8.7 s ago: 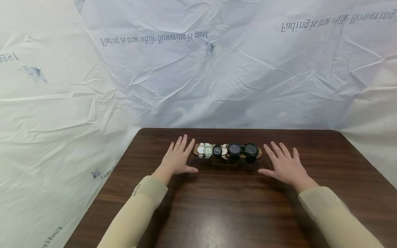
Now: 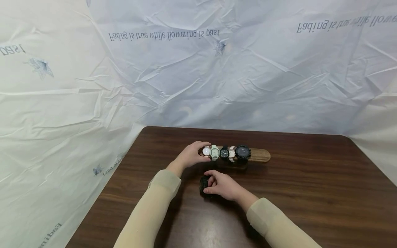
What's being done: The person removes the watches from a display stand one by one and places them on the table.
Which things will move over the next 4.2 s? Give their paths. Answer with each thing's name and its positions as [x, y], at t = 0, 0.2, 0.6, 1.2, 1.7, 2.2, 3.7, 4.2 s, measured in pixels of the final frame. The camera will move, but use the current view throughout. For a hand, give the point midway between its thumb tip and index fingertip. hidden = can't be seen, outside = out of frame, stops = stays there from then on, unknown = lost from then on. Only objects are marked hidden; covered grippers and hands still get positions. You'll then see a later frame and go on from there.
right hand: [205, 183] [205, 183] [204, 183] [207, 178] [213, 177] [222, 175] [238, 157] [243, 153]

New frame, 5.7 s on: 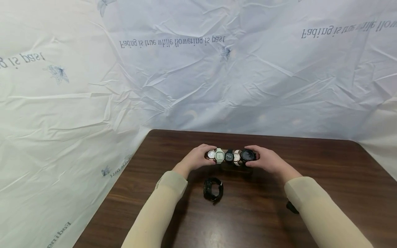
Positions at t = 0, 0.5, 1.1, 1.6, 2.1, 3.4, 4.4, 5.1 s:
large black watch with blue-gray face: [248, 156] [250, 156] [257, 157] [264, 158] [270, 158] [277, 160] [281, 167] [273, 176]
right hand: [248, 157] [250, 157] [258, 158] [265, 158] [270, 159] [279, 160] [283, 167] [275, 178]

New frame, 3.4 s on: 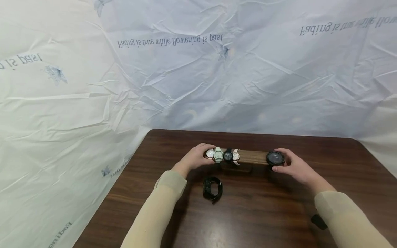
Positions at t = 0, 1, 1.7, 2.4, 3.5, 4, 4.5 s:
large black watch with blue-gray face: [275, 159] [280, 166] [271, 175] [251, 183] [239, 187] [238, 188] [235, 189]
right hand: [278, 159] [282, 166] [274, 177] [251, 184] [240, 188] [237, 188] [236, 188]

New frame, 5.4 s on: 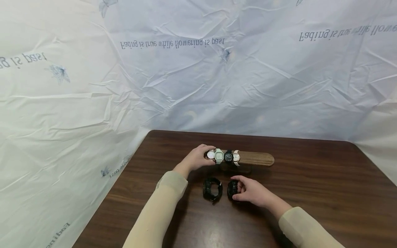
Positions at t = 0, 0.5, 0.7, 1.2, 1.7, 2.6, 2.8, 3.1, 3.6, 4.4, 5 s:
right hand: [233, 189] [233, 190] [233, 189] [238, 178] [247, 168] [250, 158] [249, 157] [245, 156] [240, 156] [237, 158] [236, 158]

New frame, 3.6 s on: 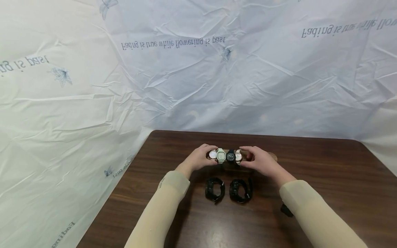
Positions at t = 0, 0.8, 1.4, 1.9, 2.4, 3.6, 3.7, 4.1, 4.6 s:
rose gold watch with cream strap: [238, 157] [238, 156] [238, 156] [240, 157] [243, 156] [250, 158] [251, 158] [258, 158] [265, 158]
right hand: [242, 156] [239, 157] [238, 158] [241, 158] [244, 159] [250, 159] [251, 159] [257, 159] [265, 160]

